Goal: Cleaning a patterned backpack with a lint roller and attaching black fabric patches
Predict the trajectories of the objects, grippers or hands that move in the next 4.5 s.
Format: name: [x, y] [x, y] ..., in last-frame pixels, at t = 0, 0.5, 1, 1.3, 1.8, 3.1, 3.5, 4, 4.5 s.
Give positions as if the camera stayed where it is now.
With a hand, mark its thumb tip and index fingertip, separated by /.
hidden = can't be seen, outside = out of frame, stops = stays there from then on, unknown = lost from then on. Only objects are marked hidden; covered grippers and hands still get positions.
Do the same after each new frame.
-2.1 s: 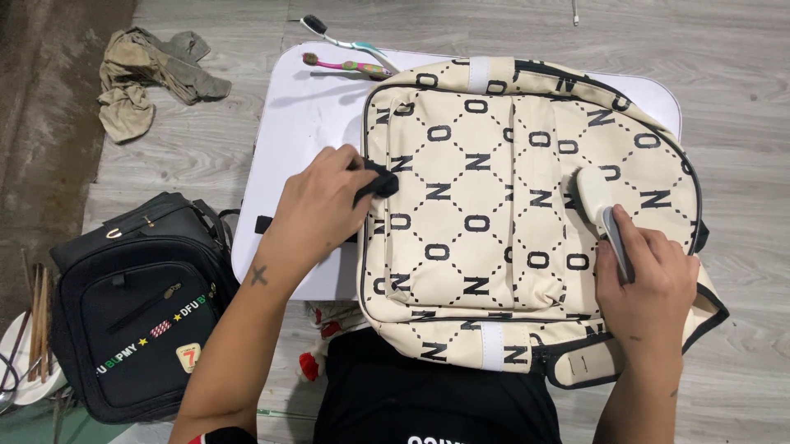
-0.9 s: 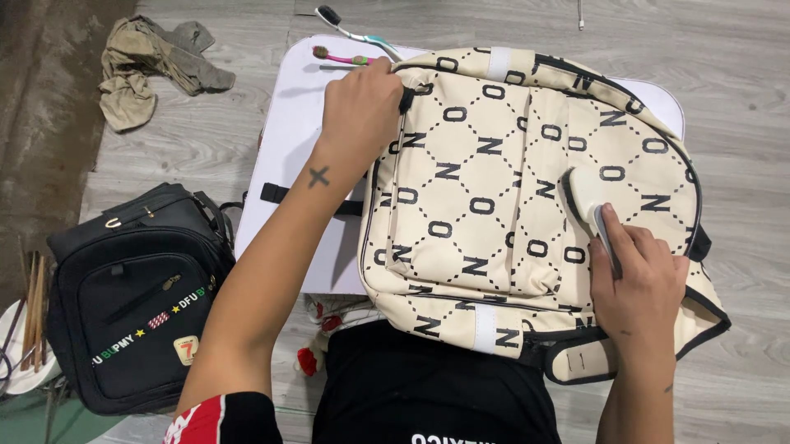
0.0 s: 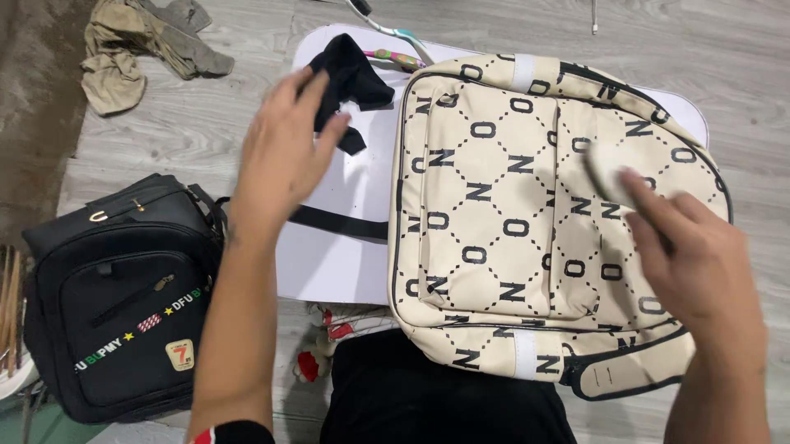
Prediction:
cream backpack with black letter pattern: [555, 212] [551, 213] [548, 212] [549, 219] [551, 209] [556, 215] [563, 240] stops
white brush with grey handle: [627, 187] [424, 165] [424, 205] [437, 93] [426, 235] [447, 264] [591, 130] [542, 127] [458, 71]
left hand: [346, 115]/[326, 76] [402, 226]/[385, 182] [401, 227]/[388, 182] [400, 226]/[386, 185] [401, 248]/[392, 186] [402, 253]/[392, 186] [398, 241]/[392, 189] [407, 104]/[390, 117] [418, 102]/[401, 134]
right hand: [630, 220]/[620, 173] [447, 187]/[414, 173] [458, 228]/[423, 213] [455, 132]/[425, 116] [464, 248]/[430, 232] [477, 279]/[448, 264] [597, 185]/[573, 140] [565, 157]/[540, 119] [470, 107]/[452, 71]

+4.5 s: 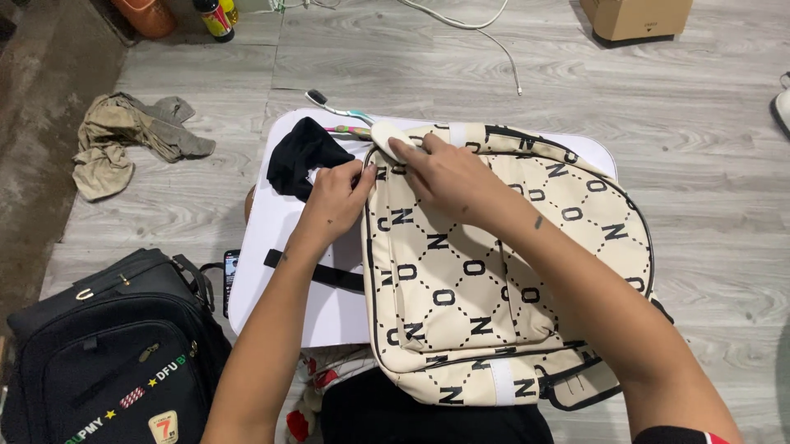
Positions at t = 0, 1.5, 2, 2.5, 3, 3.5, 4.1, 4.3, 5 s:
cream backpack with black letter pattern: [504, 263] [513, 254] [519, 254] [514, 253] [516, 254] [510, 248] [533, 254] stops
white brush with grey handle: [397, 141] [675, 243] [622, 226] [574, 214] [569, 184] [553, 257] [593, 260] [583, 261] [576, 263]
left hand: [372, 166]/[362, 192] [376, 252]/[362, 208] [358, 270]/[358, 245] [365, 272]/[360, 252] [368, 272]/[363, 253] [363, 270]/[357, 252] [505, 323]/[488, 255] [513, 312]/[492, 246] [493, 222]/[473, 171]
right hand: [411, 166]/[394, 140] [640, 260]/[647, 273] [617, 252]/[608, 207] [585, 247]/[564, 204] [575, 211]/[557, 178] [568, 292]/[543, 228] [593, 292]/[597, 238] [584, 290]/[584, 240] [580, 289]/[577, 241]

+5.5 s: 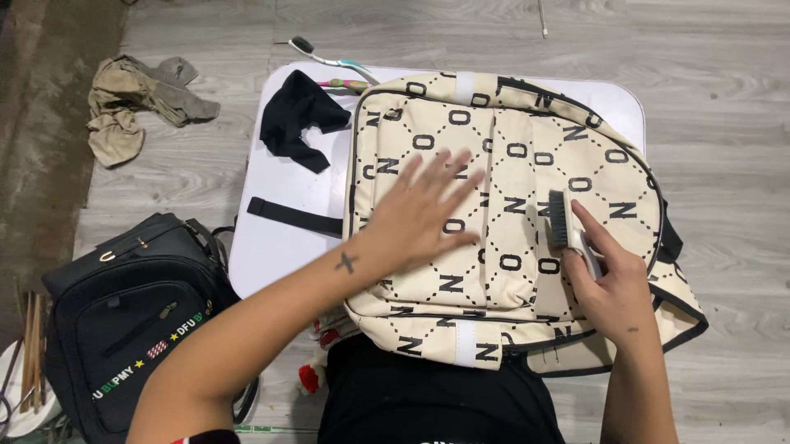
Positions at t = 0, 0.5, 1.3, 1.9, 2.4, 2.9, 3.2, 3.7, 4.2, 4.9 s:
white brush with grey handle: [570, 228] [571, 229] [574, 209] hidden hidden [577, 187] stops
black cloth: [296, 116] [317, 98] [257, 91] [403, 101] [443, 160] [476, 162] [469, 144] [485, 16] [450, 230] [456, 178]
left hand: [483, 235]/[483, 170] [327, 117]/[325, 117] [187, 37]/[202, 54] outside [541, 75]/[544, 78] [403, 130]/[460, 92] [441, 113]/[426, 54] outside/[398, 2] [391, 316]/[409, 298] [413, 121]/[416, 112]
right hand: [574, 253]/[573, 204] [571, 253]/[577, 205] [583, 241]/[575, 189] [491, 165]/[540, 8] [512, 174]/[506, 120] [566, 97]/[557, 98] [574, 44]/[558, 69] outside [517, 320]/[503, 302] [551, 142]/[546, 133]

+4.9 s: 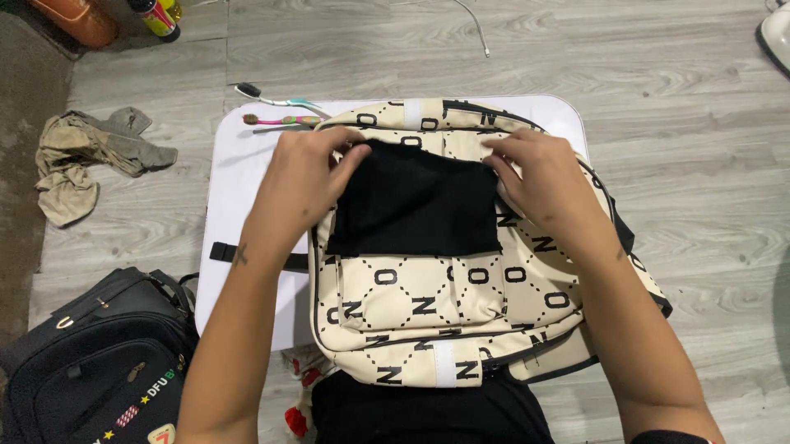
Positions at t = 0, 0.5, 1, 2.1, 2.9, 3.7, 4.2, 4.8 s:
black cloth: [416, 200] [419, 200] [419, 207] [417, 210] [420, 208] [438, 306] [411, 197] [415, 234]
left hand: [360, 156]/[363, 146] [358, 186]/[358, 170] [386, 162]/[389, 144] [366, 159]/[365, 140] [369, 256]/[365, 245] [331, 281]/[339, 265] [334, 228]/[335, 209] [340, 223]/[341, 212]
right hand: [494, 160]/[488, 153] [504, 202]/[501, 187] [488, 195]/[489, 189] [485, 168]/[483, 157] [488, 249]/[480, 235] [548, 256]/[535, 252] [508, 220]/[497, 212] [500, 231]/[490, 217]

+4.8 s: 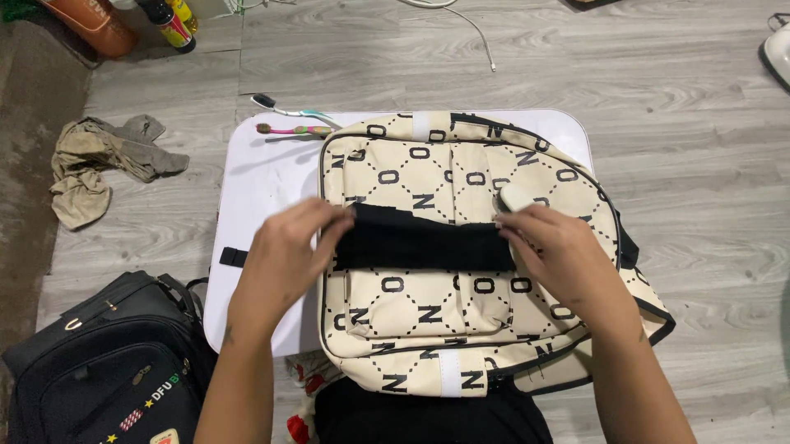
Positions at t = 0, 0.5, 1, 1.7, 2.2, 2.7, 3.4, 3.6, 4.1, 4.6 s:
black cloth: [423, 242] [421, 233] [401, 232] [413, 246] [437, 234] [479, 229] [488, 236] [490, 236] [474, 234] [453, 204]
left hand: [350, 230]/[352, 219] [355, 264]/[359, 243] [330, 266]/[344, 246] [351, 259]/[343, 254] [374, 246]/[372, 232] [480, 253]/[502, 238] [465, 262]/[477, 251] [471, 258]/[477, 224] [441, 278]/[437, 221] [342, 288]/[336, 237]
right hand: [507, 241]/[497, 227] [504, 267]/[489, 245] [447, 246]/[433, 222] [355, 220]/[345, 216] [392, 209]/[371, 205] [499, 210]/[482, 212] [515, 223]/[515, 226] [520, 242]/[512, 228] [469, 282]/[465, 222] [439, 225]/[437, 179]

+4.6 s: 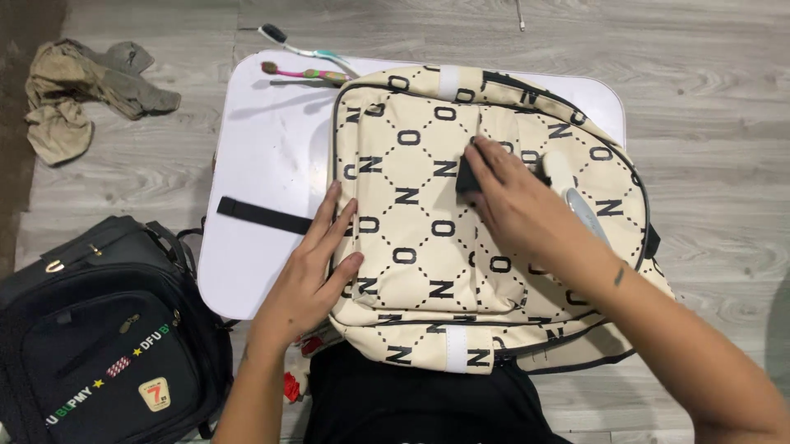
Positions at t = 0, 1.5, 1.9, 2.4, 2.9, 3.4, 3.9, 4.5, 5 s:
white brush with grey handle: [571, 197] [571, 197] [575, 206] [572, 206] [573, 206] [573, 209] [569, 210] [507, 218] [515, 201]
black cloth: [484, 173] [437, 166] [436, 168] [458, 147] [493, 219] [493, 238] [485, 238] [264, 135] [278, 155]
left hand: [359, 255]/[355, 200] [446, 225]/[456, 162] [433, 214]/[465, 159] [452, 169]/[463, 135] [509, 249]/[525, 220] [508, 283]/[521, 234] [509, 271]/[517, 240] [230, 126]/[234, 149] [249, 153]/[230, 114]
right hand: [467, 195]/[468, 144] [571, 245]/[607, 192] [560, 243]/[590, 197] [563, 240]/[584, 201] [566, 241]/[585, 202] [567, 243]/[588, 204] [573, 251]/[582, 204] [520, 259]/[512, 216] [530, 234]/[519, 199]

